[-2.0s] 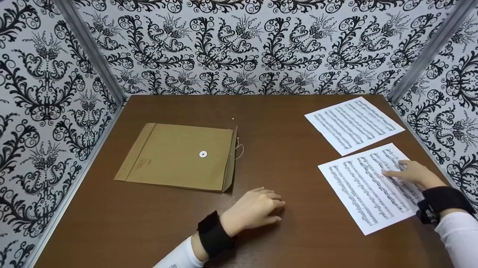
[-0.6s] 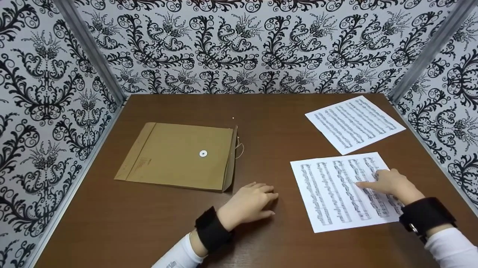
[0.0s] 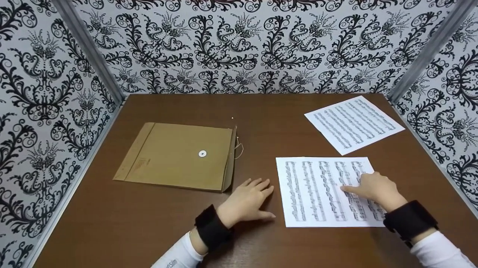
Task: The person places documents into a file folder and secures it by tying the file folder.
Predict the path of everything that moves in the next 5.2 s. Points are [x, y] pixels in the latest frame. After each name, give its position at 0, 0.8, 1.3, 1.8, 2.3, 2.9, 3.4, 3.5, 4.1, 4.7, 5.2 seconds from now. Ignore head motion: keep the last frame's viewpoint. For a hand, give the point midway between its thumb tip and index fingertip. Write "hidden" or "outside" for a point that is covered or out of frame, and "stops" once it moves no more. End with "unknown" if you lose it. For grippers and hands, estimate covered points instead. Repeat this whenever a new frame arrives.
white sheet of printed music: [332, 190] [313, 190] [307, 189] [308, 190] [308, 189] [308, 189] [309, 188] [309, 188] [311, 187] [311, 185] [316, 176]
left hand: [275, 204] [268, 201] [263, 202] unknown
right hand: [355, 192] [336, 195] [329, 192] [343, 187] [351, 179] [354, 177] [351, 178] [350, 178] [341, 179] [343, 175] [346, 171]

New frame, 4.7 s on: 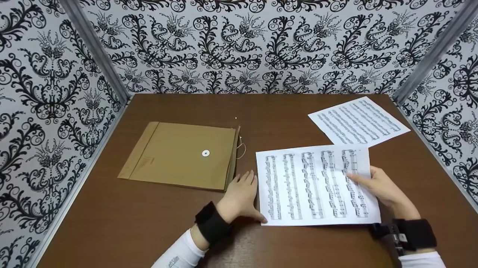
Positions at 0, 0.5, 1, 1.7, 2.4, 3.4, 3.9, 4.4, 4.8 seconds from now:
white sheet of printed music: [314, 186] [319, 176] [311, 168] [292, 158] [283, 146] [273, 149] [275, 152] [277, 152] [280, 153]
left hand: [263, 199] [267, 179] [260, 166] [242, 153] [232, 147] [222, 156] [227, 159] [231, 161] [235, 164]
right hand: [346, 176] [350, 172] [341, 166] [328, 154] [323, 140] [311, 146] stops

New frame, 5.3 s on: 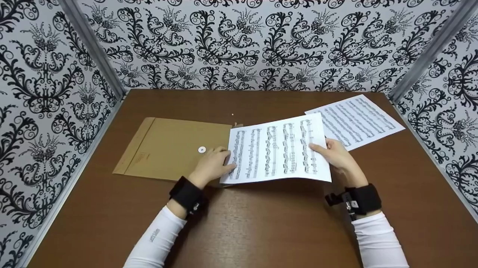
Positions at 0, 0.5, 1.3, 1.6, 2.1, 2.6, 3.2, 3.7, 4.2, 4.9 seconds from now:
white sheet of printed music: [276, 150] [277, 150] [278, 150] [277, 150] [277, 150] [276, 150] [275, 150] [275, 150] [270, 150] [265, 152]
left hand: [235, 161] [237, 161] [236, 161] [236, 161] [236, 161] [232, 160] [223, 163] [221, 163] [223, 162] [223, 160]
right hand: [310, 146] [311, 146] [310, 146] [310, 146] [309, 146] [307, 145] [306, 147] [305, 147] [302, 148] [299, 150]

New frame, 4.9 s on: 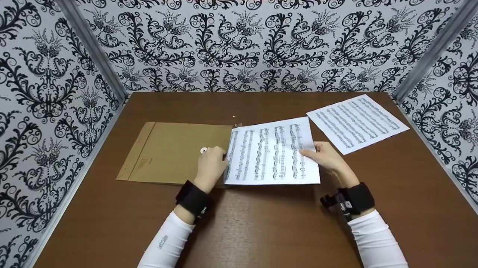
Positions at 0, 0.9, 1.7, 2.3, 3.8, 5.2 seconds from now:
white sheet of printed music: [266, 154] [257, 153] [250, 153] [247, 153] [243, 153] [243, 154]
right hand: [300, 152] [291, 150] [278, 147] [270, 148] [254, 147] [262, 147]

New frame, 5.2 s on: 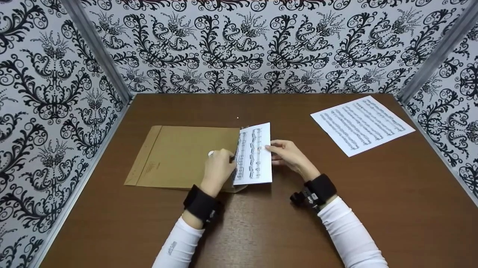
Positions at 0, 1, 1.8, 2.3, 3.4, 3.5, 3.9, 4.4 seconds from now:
white sheet of printed music: [247, 156] [245, 156] [244, 157] [242, 158] [242, 158] [241, 158] stops
right hand: [266, 148] [261, 151] [254, 151] [250, 151] [245, 156] [244, 156] [241, 156] [238, 156]

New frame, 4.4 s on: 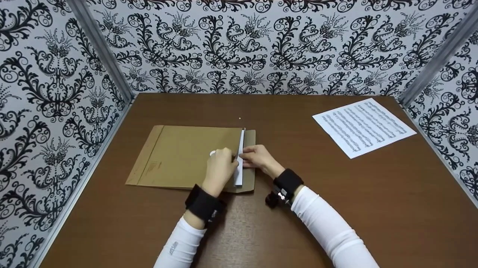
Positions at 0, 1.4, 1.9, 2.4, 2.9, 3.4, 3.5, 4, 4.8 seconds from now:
white sheet of printed music: [240, 159] [237, 166] [234, 173] [238, 161] [234, 175] stops

